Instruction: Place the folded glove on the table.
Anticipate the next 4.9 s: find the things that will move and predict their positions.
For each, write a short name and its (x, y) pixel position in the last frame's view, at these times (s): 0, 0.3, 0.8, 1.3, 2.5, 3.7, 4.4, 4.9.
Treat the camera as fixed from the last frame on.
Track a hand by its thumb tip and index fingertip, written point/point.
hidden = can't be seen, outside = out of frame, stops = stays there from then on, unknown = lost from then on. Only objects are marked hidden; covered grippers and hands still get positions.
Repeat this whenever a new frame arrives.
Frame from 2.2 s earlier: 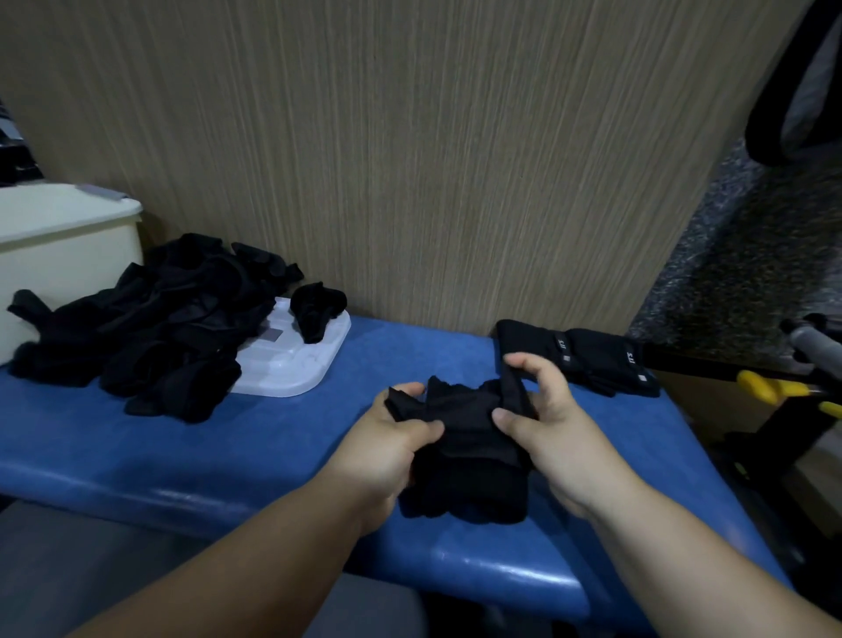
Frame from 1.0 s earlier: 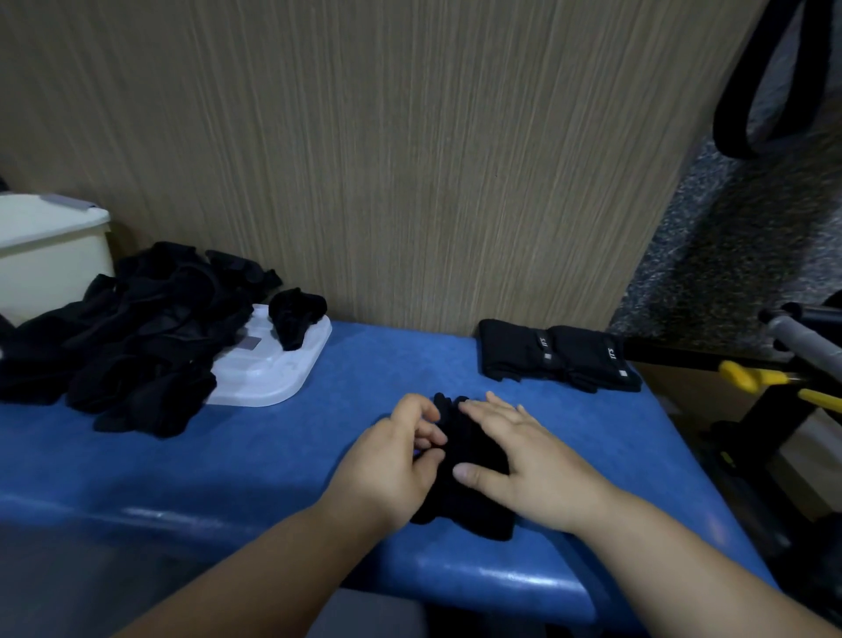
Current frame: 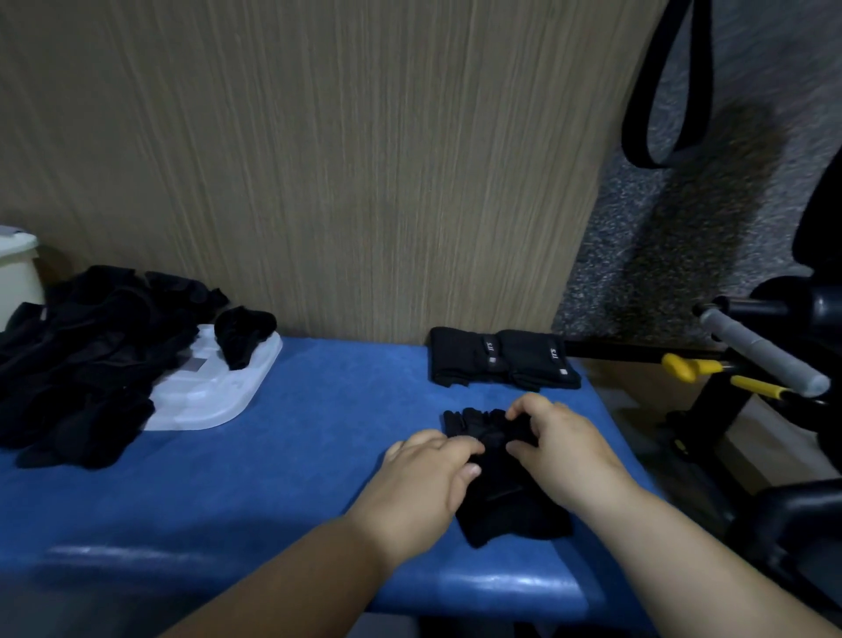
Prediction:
black fingerless glove: (503, 476) (531, 467) (522, 465) (575, 443) stops
black fingerless glove: (243, 334) (243, 334) (243, 334) (243, 334) (234, 341) (395, 462) (410, 453) (417, 482)
left hand: (477, 457)/(487, 431) (521, 460)/(528, 423) (521, 461)/(518, 416) (391, 406)/(384, 383) (208, 373)/(208, 361) (382, 442)/(357, 417) (376, 426)/(380, 421) (380, 438)/(392, 440)
right hand: (507, 438)/(506, 412) (544, 427)/(530, 391) (528, 448)/(533, 406) (470, 399)/(456, 379) (253, 363)/(261, 369) (402, 440)/(406, 413) (425, 427)/(407, 423) (427, 440)/(409, 438)

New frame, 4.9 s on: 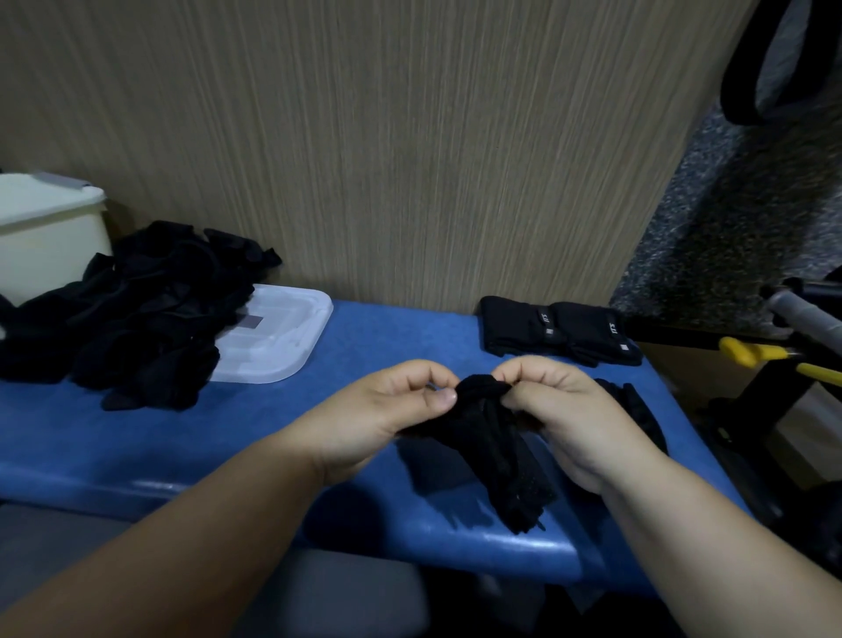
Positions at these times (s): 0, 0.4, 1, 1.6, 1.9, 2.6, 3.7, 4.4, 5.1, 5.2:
black fingerless glove: (635, 418) (635, 418) (635, 418) (635, 418) (635, 418) (635, 418) (610, 438) (596, 437) (507, 419) (509, 419)
black fingerless glove: (489, 445) (479, 477) (465, 463) (461, 475) (464, 433) (462, 422) (499, 429) (499, 429) (465, 451) (467, 451)
left hand: (453, 399)/(463, 402) (459, 394)/(455, 422) (472, 407)/(468, 408) (472, 422)/(461, 408) (433, 397)/(437, 387) (453, 406)/(460, 387) (471, 437)/(481, 396) (485, 434)/(493, 394) (464, 376)/(464, 405) (466, 372)/(454, 413)
right hand: (499, 404)/(483, 400) (496, 399)/(495, 418) (488, 387)/(514, 392) (471, 417)/(464, 393) (498, 396)/(515, 387) (476, 420)/(482, 398) (625, 414)/(670, 433) (574, 387)/(571, 389) (541, 393)/(555, 402) (531, 394)/(545, 396)

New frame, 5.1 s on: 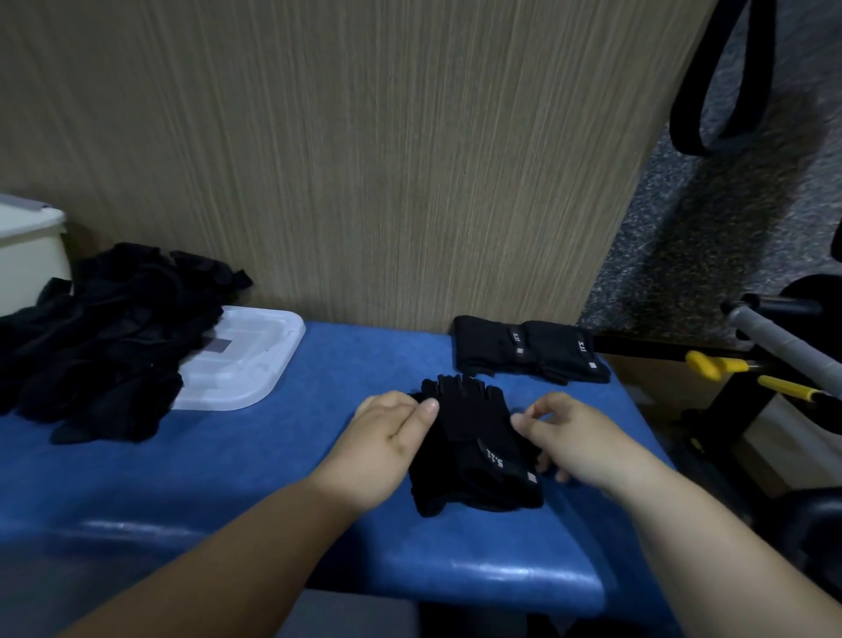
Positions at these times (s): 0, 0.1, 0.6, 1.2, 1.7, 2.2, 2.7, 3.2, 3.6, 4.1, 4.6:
black fingerless glove: (479, 441) (480, 441) (471, 424) (462, 440) (453, 448) (461, 444) (455, 440) (454, 412) (440, 425) (452, 433) (443, 441)
black fingerless glove: (434, 476) (435, 476) (441, 469) (437, 475) (438, 471) (434, 477) (441, 479) (447, 424) (439, 442) (449, 449) (443, 453)
left hand: (432, 400)/(434, 428) (435, 395)/(424, 436) (437, 399)/(423, 416) (428, 417)/(431, 372) (431, 449)/(436, 402) (402, 458)/(427, 396) (410, 464)/(439, 431) (420, 420)/(421, 423) (395, 399)/(394, 389) (429, 428)/(444, 392) (431, 452)/(442, 405)
right hand: (510, 415)/(524, 423) (500, 416)/(514, 417) (486, 398)/(484, 378) (473, 416)/(466, 386) (460, 445)/(453, 401) (513, 428)/(482, 395) (508, 473)/(468, 433) (459, 475)/(459, 439) (463, 413)/(497, 452) (473, 416)/(479, 389) (453, 430)/(444, 391)

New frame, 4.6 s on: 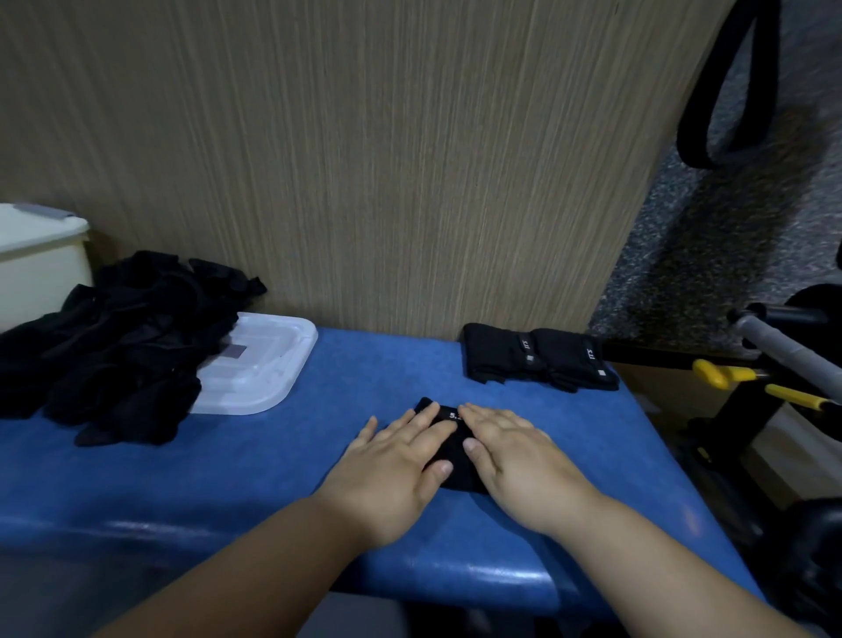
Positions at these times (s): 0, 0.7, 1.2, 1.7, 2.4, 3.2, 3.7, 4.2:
black fingerless glove: (457, 446) (427, 446) (424, 390) (431, 333) (444, 344) (446, 348) (432, 344) (432, 344)
black fingerless glove: (457, 458) (420, 456) (418, 399) (426, 340) hidden hidden hidden hidden
left hand: (445, 456)/(455, 411) (409, 424)/(376, 444) (406, 374)/(396, 373) (412, 329)/(417, 329) (428, 333)/(439, 306) (451, 346)/(451, 324) (329, 354)/(322, 323) (118, 398)/(92, 386)
right hand: (466, 435)/(457, 397) (437, 445)/(464, 399) (438, 383)/(466, 356) (441, 327)/(473, 303) (451, 337)/(463, 317) (464, 340)/(468, 329) (401, 351)/(392, 341) (195, 395)/(210, 382)

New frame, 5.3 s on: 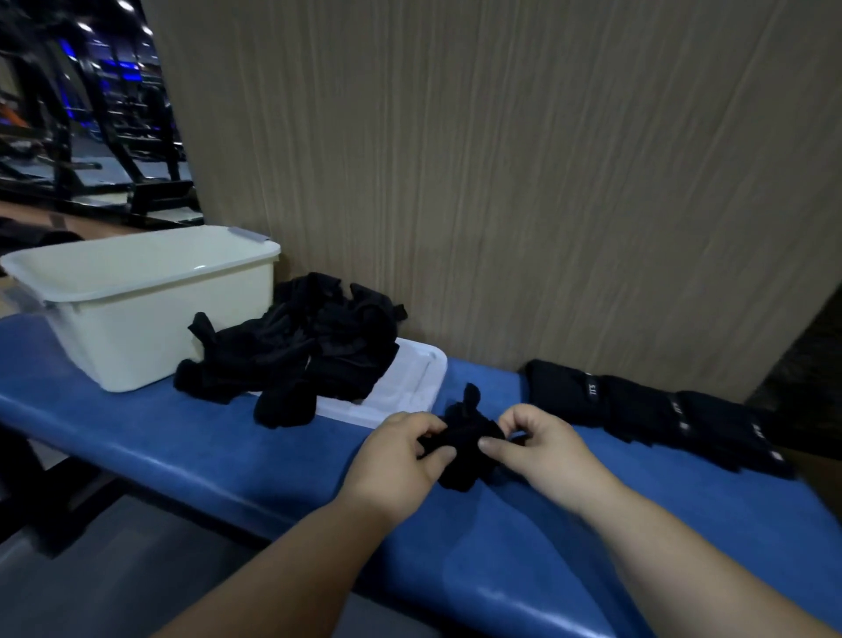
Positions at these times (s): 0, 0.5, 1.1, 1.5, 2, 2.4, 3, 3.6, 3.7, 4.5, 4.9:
black fingerless glove: (463, 445) (529, 484) (555, 488) (563, 471) (571, 461) (561, 474) (566, 481) (571, 490) (576, 491) (563, 508) (587, 526)
left hand: (451, 442)/(451, 429) (515, 467)/(518, 468) (553, 458)/(548, 469) (560, 483)/(548, 469) (555, 474)/(541, 479) (550, 434)/(530, 465) (583, 467)/(539, 442) (566, 464)/(534, 418) (562, 461)/(529, 416) (570, 505)/(566, 462) (593, 520)/(591, 466)
right hand: (476, 441)/(500, 446) (546, 482)/(563, 467) (569, 480)/(599, 483) (581, 460)/(611, 464) (610, 478)/(627, 468) (591, 483)/(615, 475) (582, 476)/(580, 466) (606, 470)/(595, 457) (618, 471)/(607, 454) (591, 494)/(610, 508) (607, 496)/(619, 459)

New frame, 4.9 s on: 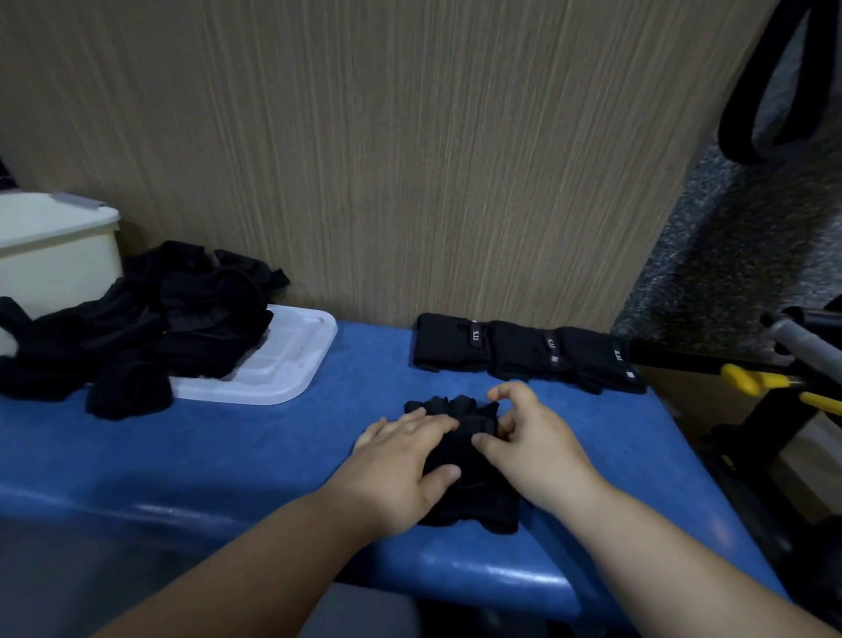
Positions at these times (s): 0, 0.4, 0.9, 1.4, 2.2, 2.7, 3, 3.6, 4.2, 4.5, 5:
black fingerless glove: (468, 463) (523, 464) (571, 464) (547, 464) (570, 444) stops
black fingerless glove: hidden hidden hidden hidden hidden (221, 295) (223, 288) (237, 293) (406, 375) (438, 401) (472, 424)
left hand: (457, 457)/(460, 407) (511, 462)/(511, 409) (560, 468)/(549, 419) (556, 475)/(540, 421) (311, 392)/(296, 371) (159, 363)/(145, 337) (168, 351)/(151, 324) (211, 321)/(218, 303) (393, 380)/(405, 377) (425, 400)/(438, 390) (462, 422)/(460, 409)
right hand: (474, 432)/(484, 396) (534, 429)/(522, 415) (598, 441)/(585, 398) (560, 462)/(557, 411) (374, 410)/(362, 405) (229, 317)/(254, 295) (216, 283)/(259, 260) (229, 310)/(249, 308) (434, 384)/(439, 358) (444, 410)/(450, 391) (473, 427)/(489, 408)

